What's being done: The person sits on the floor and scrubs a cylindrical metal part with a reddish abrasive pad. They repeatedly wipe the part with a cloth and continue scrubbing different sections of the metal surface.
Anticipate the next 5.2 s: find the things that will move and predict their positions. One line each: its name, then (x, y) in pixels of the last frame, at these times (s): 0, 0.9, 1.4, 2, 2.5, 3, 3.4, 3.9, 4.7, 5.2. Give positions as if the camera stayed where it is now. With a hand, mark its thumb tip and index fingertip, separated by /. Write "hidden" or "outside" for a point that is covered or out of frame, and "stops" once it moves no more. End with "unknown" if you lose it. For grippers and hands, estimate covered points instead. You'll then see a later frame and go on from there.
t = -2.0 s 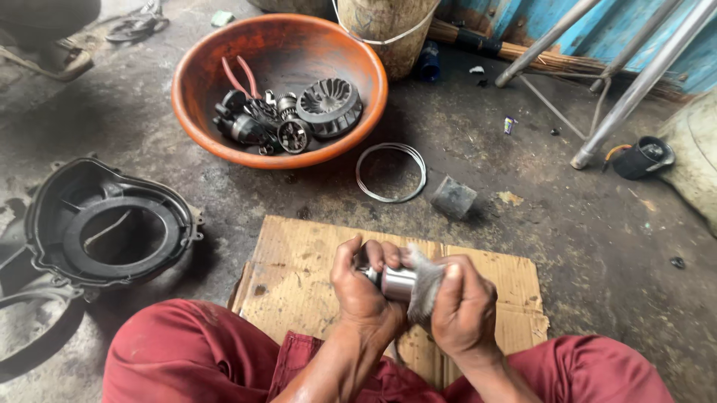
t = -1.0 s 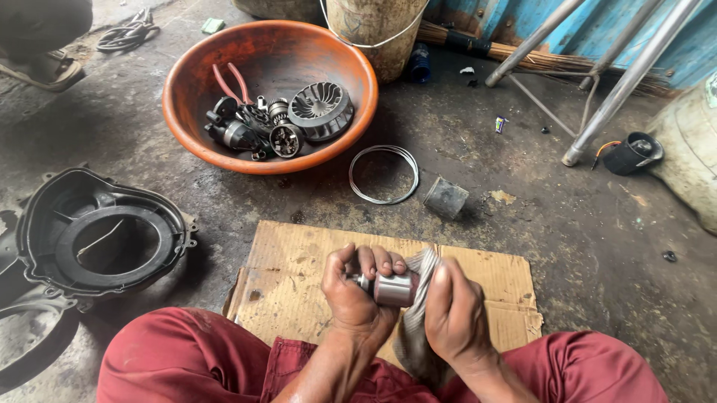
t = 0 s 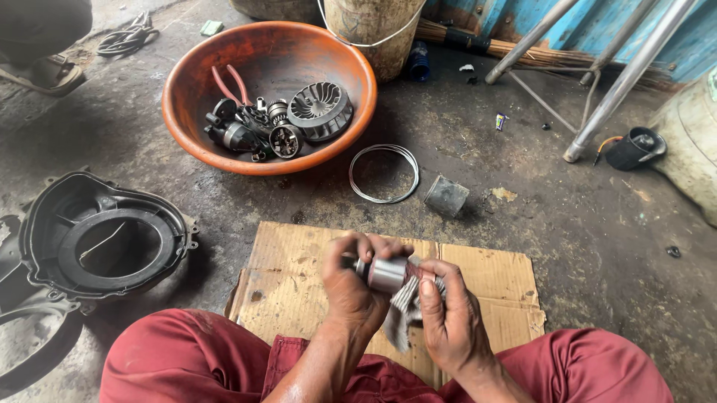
cylindrical metal motor armature: (388, 274) (428, 263) (424, 262) (431, 272) (431, 267) (429, 264) (406, 246) (409, 251) (405, 258) (405, 260)
grey cloth rag: (406, 307) (492, 281) (451, 303) (451, 303) (456, 291) (450, 298) (455, 351) stops
left hand: (349, 231)/(374, 250) (432, 279)/(424, 246) (429, 280)/(417, 246) (437, 286)/(436, 248) (437, 287)/(433, 257) (436, 291)/(430, 249) (416, 268)/(407, 229) (414, 272)/(408, 233) (406, 254)/(400, 244) (402, 245)/(399, 254)
right hand: (424, 280)/(424, 262) (540, 229)/(530, 228) (459, 242)/(442, 253) (465, 240)/(454, 247) (473, 245)/(459, 249) (470, 247)/(460, 255) (448, 276)/(444, 259) (452, 263)/(448, 247) (435, 279)/(433, 256) (435, 279)/(435, 256)

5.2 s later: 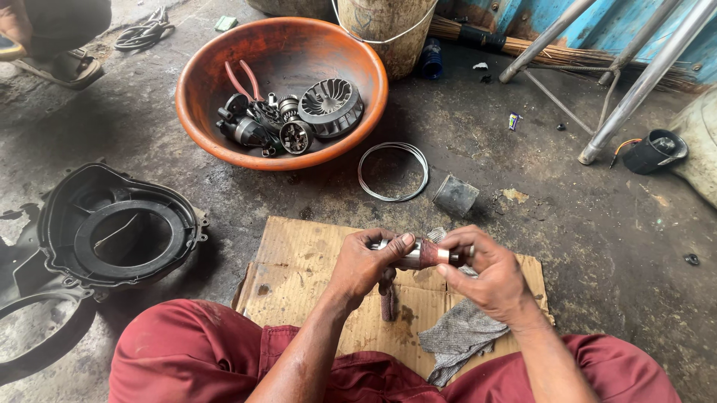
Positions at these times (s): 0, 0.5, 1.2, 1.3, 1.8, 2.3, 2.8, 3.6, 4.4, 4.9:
cylindrical metal motor armature: (412, 254) (407, 244) (405, 237) (400, 239) (385, 247) (391, 251) (390, 256) stops
reddish abrasive pad: (389, 302) (389, 302) (389, 302) (389, 302) (432, 271) (425, 274) (421, 280) (406, 309) (406, 304) (417, 313)
left hand: (409, 239)/(406, 247) (411, 249)/(400, 231) (405, 248)/(390, 211) (396, 236)/(388, 214) (370, 219)/(374, 226) (386, 226)/(382, 233) (385, 226)/(385, 237) (383, 231)/(384, 242) stops
right hand: (441, 273)/(442, 250) (449, 261)/(448, 239) (440, 249)/(434, 235) (437, 255)/(431, 238) (417, 271)/(418, 249) (444, 256)/(422, 248) (417, 264)/(420, 256) (418, 273)/(420, 276) (414, 265)/(416, 265) (415, 267)/(412, 268)

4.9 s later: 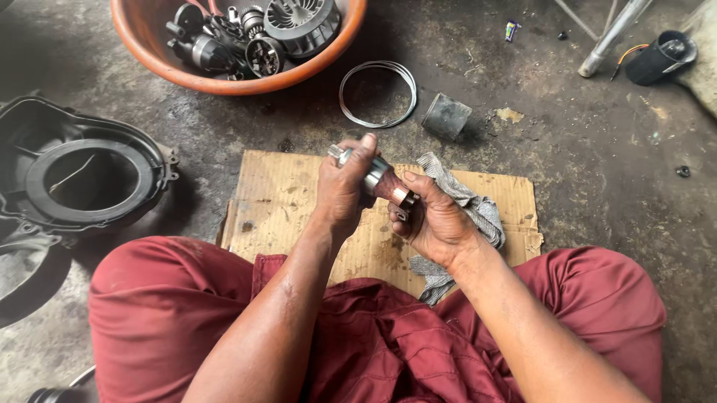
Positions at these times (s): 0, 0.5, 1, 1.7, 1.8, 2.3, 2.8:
reddish abrasive pad: (400, 213) (401, 212) (400, 205) (398, 189) (396, 184) (407, 185) (405, 188)
left hand: (367, 141)/(371, 159) (370, 138)/(370, 152) (377, 137)/(376, 148) (371, 137)/(368, 144) (367, 133)/(368, 142) (375, 136)/(385, 150) (382, 144)/(377, 152)
right hand: (401, 180)/(398, 182) (403, 177)/(400, 188) (412, 169)/(405, 180) (397, 183)/(406, 179) (389, 190)/(407, 178) (399, 193)/(416, 176) (398, 194)/(414, 184)

